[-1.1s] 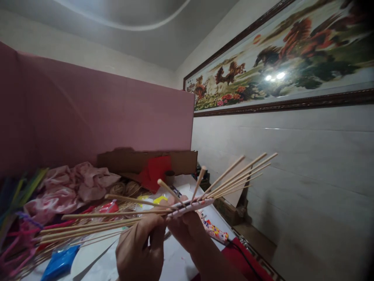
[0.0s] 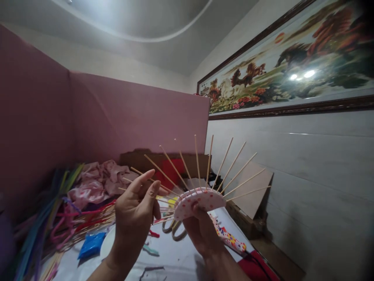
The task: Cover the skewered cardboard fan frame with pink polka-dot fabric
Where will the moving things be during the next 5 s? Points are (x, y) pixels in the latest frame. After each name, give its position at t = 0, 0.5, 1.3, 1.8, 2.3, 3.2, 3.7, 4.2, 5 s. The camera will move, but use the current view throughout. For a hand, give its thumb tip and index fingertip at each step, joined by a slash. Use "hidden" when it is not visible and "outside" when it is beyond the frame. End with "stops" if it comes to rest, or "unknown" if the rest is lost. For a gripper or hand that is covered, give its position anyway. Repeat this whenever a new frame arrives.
pink polka-dot fan frame with wooden skewers: (198, 198) (194, 201) (197, 199) (200, 196) (200, 196) (205, 193) (205, 192) (206, 191) (207, 190)
left hand: (160, 181)/(154, 171) (160, 180)/(159, 183) (153, 177)/(151, 178) (152, 177)/(145, 178) (155, 177)/(154, 181) (170, 189)/(167, 190) (176, 196)/(174, 189) (175, 199)/(175, 194) (188, 208)/(190, 208)
right hand: (192, 204)/(191, 199) (189, 206)/(187, 201) (196, 204)/(195, 195) (202, 200)/(198, 190) (201, 200)/(196, 191) (210, 194)/(203, 186) stops

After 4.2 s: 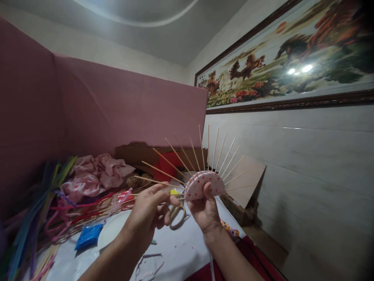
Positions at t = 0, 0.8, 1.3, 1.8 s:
left hand: (173, 190)/(172, 185) (186, 199)/(187, 199) (208, 207)/(202, 176) (205, 212)/(209, 223)

